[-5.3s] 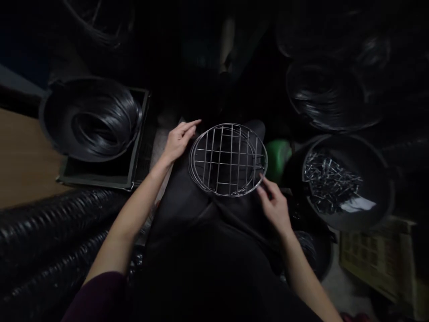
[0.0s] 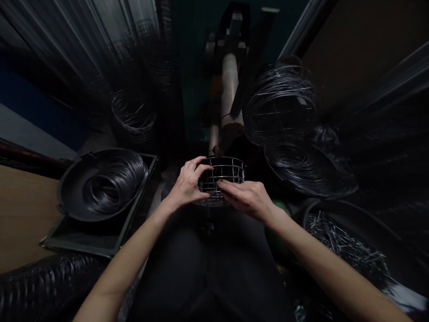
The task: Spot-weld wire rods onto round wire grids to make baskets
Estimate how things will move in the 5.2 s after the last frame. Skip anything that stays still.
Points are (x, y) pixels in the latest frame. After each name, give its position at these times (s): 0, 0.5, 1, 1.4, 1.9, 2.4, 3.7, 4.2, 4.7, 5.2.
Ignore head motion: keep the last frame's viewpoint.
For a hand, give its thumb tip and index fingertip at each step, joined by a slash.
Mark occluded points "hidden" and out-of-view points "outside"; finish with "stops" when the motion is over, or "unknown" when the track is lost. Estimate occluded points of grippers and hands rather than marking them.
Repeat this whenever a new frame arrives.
round wire grid basket: (220, 180) (217, 177) (214, 174) (214, 166) (214, 159) (211, 161) (218, 179) (218, 174) (214, 169) (216, 161)
left hand: (207, 192)/(211, 169) (205, 185)/(211, 162) (209, 183)/(211, 160) (211, 175)/(209, 149) (209, 163)/(206, 137) (196, 175)/(179, 150) (213, 192)/(210, 169) (213, 184)/(211, 160) (212, 176)/(209, 154) (212, 161)/(208, 138)
right hand: (224, 191)/(218, 183) (223, 183)/(216, 177) (224, 181)/(219, 173) (230, 166)/(232, 168) (238, 153)/(238, 155) (253, 235)/(250, 239) (225, 191)/(217, 183) (223, 180)/(216, 173) (228, 173)/(225, 171) (225, 155)/(228, 155)

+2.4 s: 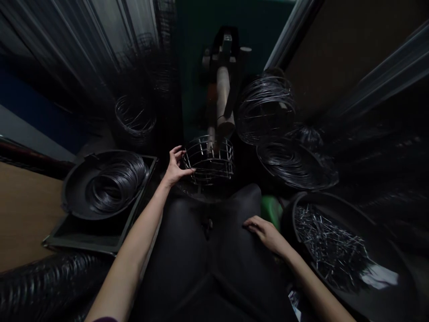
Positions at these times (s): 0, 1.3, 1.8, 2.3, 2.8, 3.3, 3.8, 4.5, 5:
round wire grid basket: (209, 161) (216, 177) (216, 172) (212, 168) (214, 161) (191, 147) (191, 147) (201, 165) (212, 180)
short wire rods: hidden hidden hidden hidden hidden hidden hidden (312, 215) (237, 200)
left hand: (196, 170)/(181, 148) (212, 184)/(209, 164) (212, 176)/(210, 155) (211, 170)/(208, 151) (210, 157)/(207, 137) (191, 175)/(176, 157) (194, 177)/(183, 156) (194, 177)/(178, 149) (210, 193)/(209, 171)
right hand: (248, 221)/(246, 226) (223, 183)/(215, 177) (221, 172)/(214, 167) (224, 166)/(222, 165) (222, 151)/(224, 151) (301, 219)/(304, 217) (305, 209)/(302, 209) (306, 206)/(309, 214) (239, 203)/(237, 199)

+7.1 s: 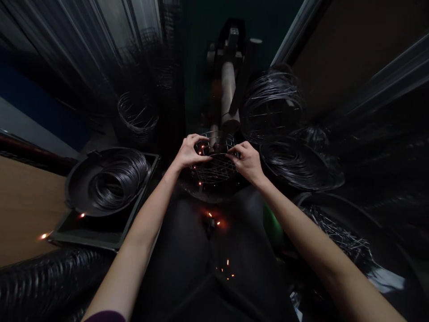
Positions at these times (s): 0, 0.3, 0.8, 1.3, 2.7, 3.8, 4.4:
round wire grid basket: (214, 163) (214, 155) (214, 157) (211, 179) (217, 171) (213, 159) (214, 157)
left hand: (210, 160)/(208, 141) (205, 163)/(194, 134) (197, 172)/(179, 148) (198, 192)/(201, 169) (206, 177)/(210, 157) (205, 158)/(207, 140) (186, 161)/(174, 145)
right hand: (226, 154)/(226, 155) (247, 158)/(241, 162) (247, 225)/(244, 225) (208, 185)/(214, 187) (226, 174)/(218, 170) (225, 151)/(226, 152) (292, 216)/(301, 227)

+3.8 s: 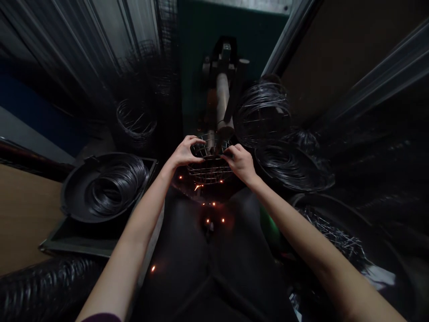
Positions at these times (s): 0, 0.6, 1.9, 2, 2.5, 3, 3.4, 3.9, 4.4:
round wire grid basket: (210, 162) (212, 160) (206, 150) (207, 152) (210, 174) (217, 182) (216, 178) (217, 174) (214, 174)
short wire rods: hidden hidden hidden hidden (244, 189) (220, 183) (218, 173) (219, 167) hidden
left hand: (203, 161)/(205, 144) (185, 164)/(173, 148) (191, 174)/(181, 142) (194, 172)/(182, 142) (202, 188)/(193, 161) (210, 193)/(213, 173) (210, 186)/(213, 167) (211, 180)/(213, 161) (211, 175)/(209, 158)
right hand: (222, 154)/(224, 155) (288, 215)/(297, 226) (303, 219)/(301, 217) (309, 219)/(307, 220) (250, 196)/(246, 191) (218, 195)/(216, 182) (220, 184)/(215, 178) (222, 177)/(219, 175) (221, 172)/(215, 168)

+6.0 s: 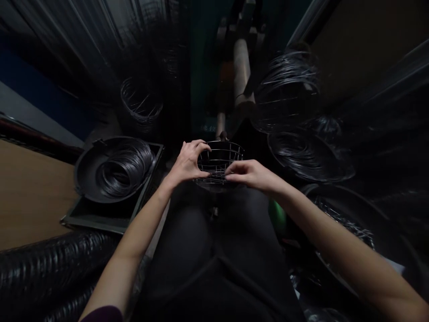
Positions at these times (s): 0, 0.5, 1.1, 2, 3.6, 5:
round wire grid basket: (219, 165) (222, 162) (222, 160) (221, 162) (219, 143) (203, 178)
left hand: (209, 173)/(210, 153) (217, 170)/(220, 152) (219, 168)/(220, 150) (221, 161)/(219, 141) (198, 117)/(202, 117) outside/(79, 318)
right hand: (225, 177)/(224, 174) (233, 169)/(223, 163) (234, 168)/(228, 166) (234, 160)/(226, 156) unknown

